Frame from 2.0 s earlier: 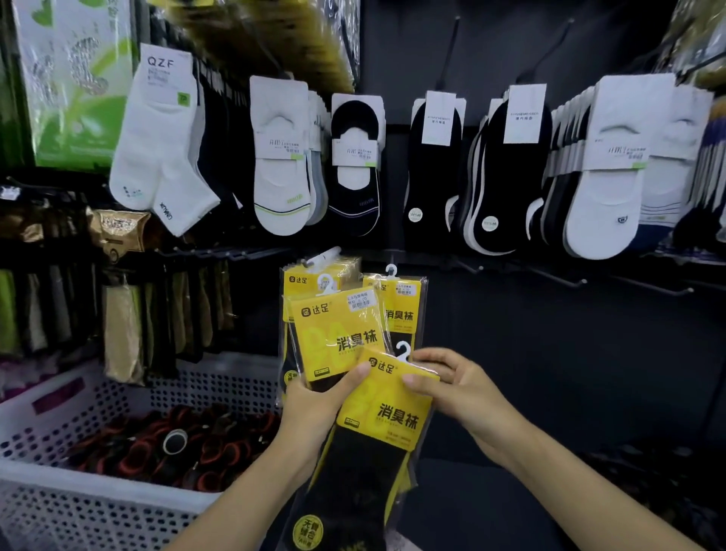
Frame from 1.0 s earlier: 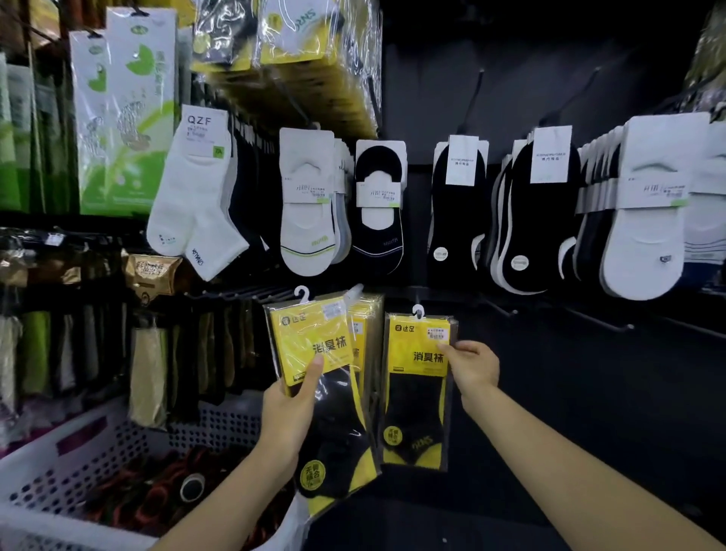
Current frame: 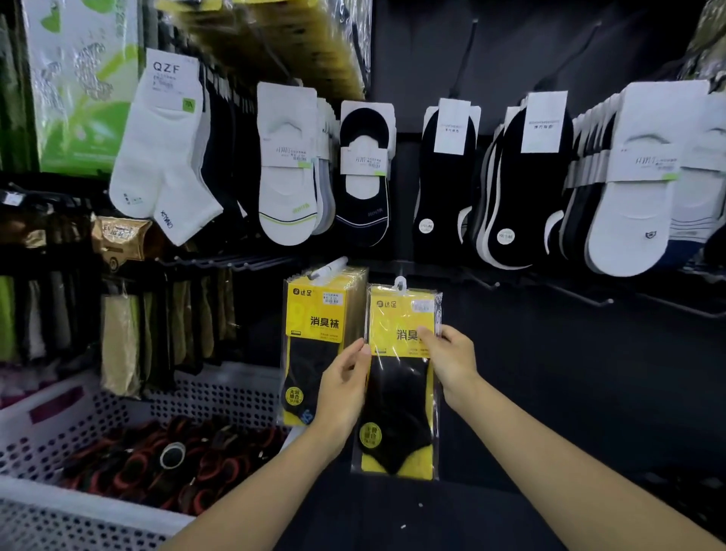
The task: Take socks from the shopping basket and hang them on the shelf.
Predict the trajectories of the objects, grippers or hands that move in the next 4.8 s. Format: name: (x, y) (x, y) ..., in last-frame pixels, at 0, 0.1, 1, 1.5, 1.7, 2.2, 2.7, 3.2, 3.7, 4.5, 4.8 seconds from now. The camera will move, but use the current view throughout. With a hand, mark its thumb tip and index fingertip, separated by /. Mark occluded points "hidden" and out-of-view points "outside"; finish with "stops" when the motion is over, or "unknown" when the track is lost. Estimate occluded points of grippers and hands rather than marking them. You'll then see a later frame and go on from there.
black socks in yellow pack: (398, 381) (394, 371) (409, 476) (409, 476) (409, 476) (409, 476) (409, 476) (409, 476) (409, 476) hidden hidden
black red-logo socks in yellow pack: hidden hidden outside outside outside outside outside outside outside (404, 392) (397, 364)
gray socks in yellow pack: hidden hidden hidden hidden hidden hidden hidden hidden outside (277, 398) (291, 393)
left hand: (368, 345)/(366, 332) (370, 343)/(364, 330) outside outside outside outside outside outside outside/(381, 532) (256, 322)/(259, 344) (278, 322)/(282, 350)
right hand: (418, 328)/(414, 331) (416, 331)/(415, 336) outside outside outside outside outside outside (425, 489)/(427, 495) (421, 329)/(417, 335) (413, 326)/(417, 335)

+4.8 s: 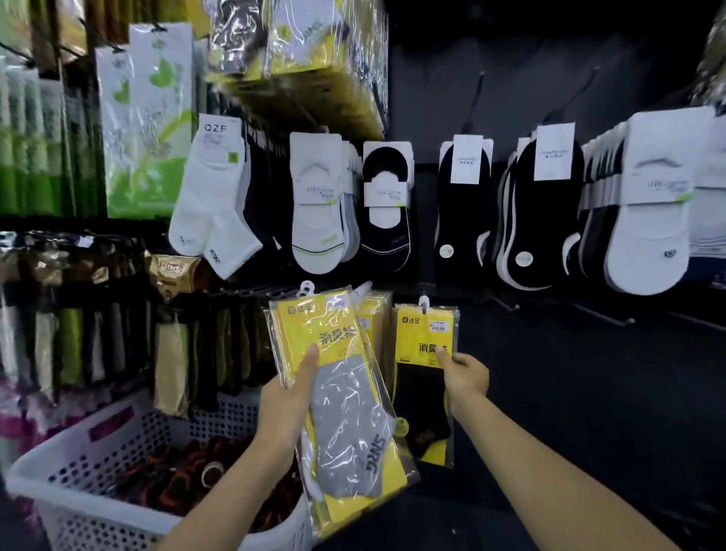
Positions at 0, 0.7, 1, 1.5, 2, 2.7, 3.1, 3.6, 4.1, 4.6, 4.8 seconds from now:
black red-logo socks in yellow pack: (423, 384) (432, 323) (432, 323) hidden hidden hidden hidden hidden hidden hidden hidden
gray socks in yellow pack: (340, 409) (430, 469) (468, 452) (426, 404) (418, 378) (418, 378) hidden hidden hidden hidden hidden
white socks in yellow pack: hidden (372, 474) (367, 460) (327, 439) (377, 476) (452, 428) (415, 398) (419, 379) (419, 379) hidden hidden
white green-logo socks in yellow pack: hidden hidden hidden hidden hidden (335, 428) (330, 426) (387, 452) (443, 434) (427, 402) (425, 396)
black red-logo socks in yellow pack: hidden hidden hidden hidden hidden hidden hidden (331, 373) (354, 437) (331, 416) (337, 417)
left hand: (314, 347)/(318, 372) (390, 388)/(392, 409) (349, 378)/(357, 388) (315, 367)/(317, 377) (366, 394)/(372, 396) (316, 366)/(328, 378) (313, 363)/(317, 364) (372, 382)/(372, 377) (338, 367)/(347, 370) (311, 357)/(317, 357) (318, 357)/(325, 357)
right hand: (438, 347)/(442, 355) (432, 384)/(431, 391) (475, 375)/(473, 380) (443, 351)/(446, 363) (415, 390)/(414, 396) (459, 346)/(454, 345) (435, 340)/(437, 350) (428, 367)/(425, 380) (466, 368)/(463, 374) (440, 344)/(437, 349) (444, 350)/(452, 358)

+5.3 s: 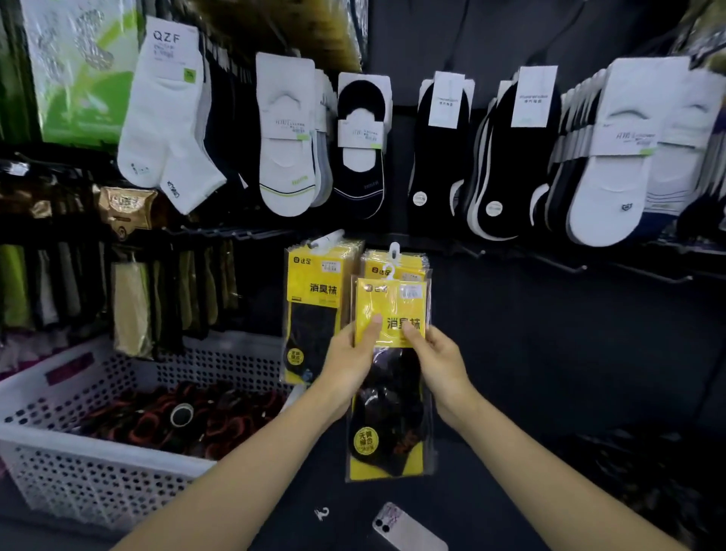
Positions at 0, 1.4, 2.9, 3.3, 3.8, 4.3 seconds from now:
black red-logo socks in yellow pack: (391, 377) (394, 298) hidden (395, 278) stops
black red-logo socks in yellow pack: hidden hidden outside outside (423, 499) (426, 439)
black red-logo socks in yellow pack: hidden hidden hidden hidden (361, 467) (359, 419)
left hand: (379, 317)/(386, 318) (385, 307)/(369, 293) outside (357, 542)/(371, 548) (409, 471)/(395, 460) (352, 353)/(359, 359)
right hand: (403, 323)/(395, 323) (411, 297)/(418, 300) outside outside (443, 452)/(435, 434) (435, 367)/(429, 359)

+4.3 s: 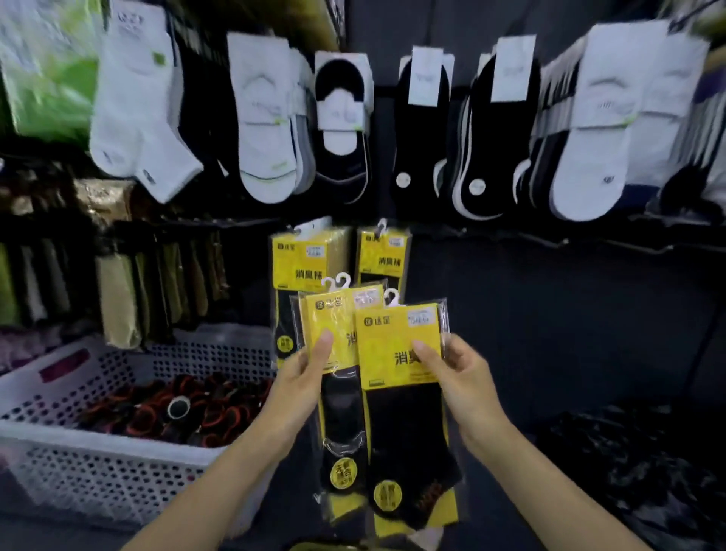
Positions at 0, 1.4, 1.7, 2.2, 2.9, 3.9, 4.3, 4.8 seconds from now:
black red-logo socks in yellow pack: (408, 415) (377, 250) hidden hidden hidden hidden hidden hidden
black red-logo socks in yellow pack: (340, 398) (344, 358) (380, 352) (374, 328) (387, 272) hidden hidden hidden
black socks in yellow pack: hidden (299, 290) (317, 334) (274, 318) (343, 345) (380, 314) (380, 294) (375, 300)
left hand: (333, 334)/(340, 339) (343, 294)/(334, 302) (307, 277)/(296, 314) (256, 252)/(241, 296) (335, 273)/(344, 305) (363, 270)/(350, 261) (369, 259)/(357, 251) (369, 264)/(373, 260)
right hand: (416, 345)/(411, 337) (378, 286)/(379, 286) (408, 280)/(403, 282) (389, 263)/(388, 259) (377, 272)/(372, 278) (392, 264)/(390, 274) (391, 255)/(392, 266) (386, 217)/(380, 215)

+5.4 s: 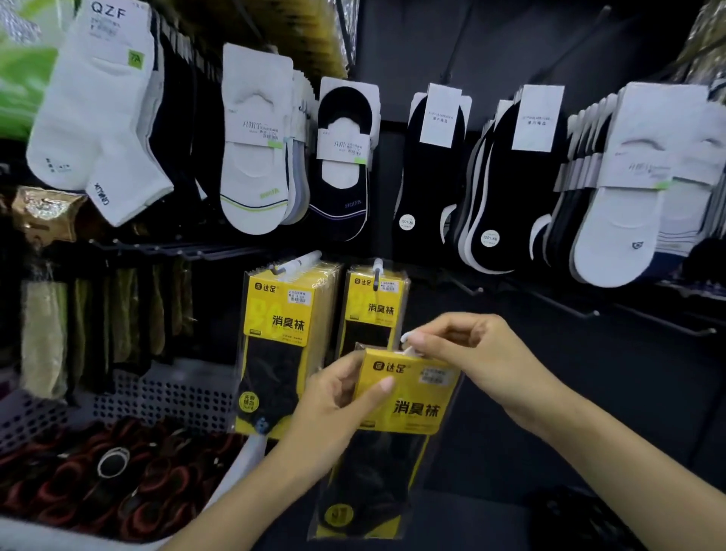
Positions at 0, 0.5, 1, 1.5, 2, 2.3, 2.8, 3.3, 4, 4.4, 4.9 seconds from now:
black socks in yellow pack: (383, 443) (379, 508) (391, 468) (373, 382) (376, 354) (370, 350) (375, 315) stops
left hand: (392, 379)/(400, 357) (384, 428)/(401, 406) (372, 364)/(369, 330) (358, 331)/(339, 307) (365, 321)/(346, 295) (361, 311)/(346, 292) (352, 493)/(345, 465) outside outside outside outside/(370, 528)
right hand: (411, 334)/(403, 342) (429, 379)/(416, 393) (420, 360)/(411, 351) (390, 310)/(386, 306) (389, 303)/(389, 297) (381, 299)/(380, 302) (413, 492)/(413, 487) outside outside outside (413, 526)/(419, 512)

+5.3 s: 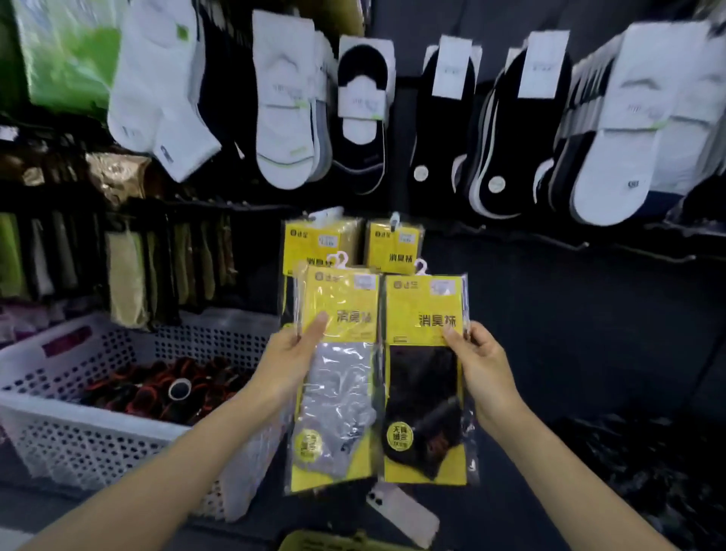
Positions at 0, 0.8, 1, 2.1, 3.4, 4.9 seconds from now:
black red-logo socks in yellow pack: (427, 378) (382, 280) (382, 280) hidden hidden hidden
gray socks in yellow pack: (335, 378) (300, 315) (325, 334) (386, 315) hidden hidden
black socks in yellow pack: hidden hidden (290, 261) (305, 313) (389, 304) hidden
left hand: (326, 312)/(319, 342) (288, 254)/(277, 279) (320, 271)/(319, 300) (293, 257)/(276, 289) (368, 272)/(359, 261) outside
right hand: (440, 326)/(435, 333) (416, 296)/(414, 291) (402, 283)/(397, 282) (402, 269)/(400, 276) (402, 263)/(401, 276) outside

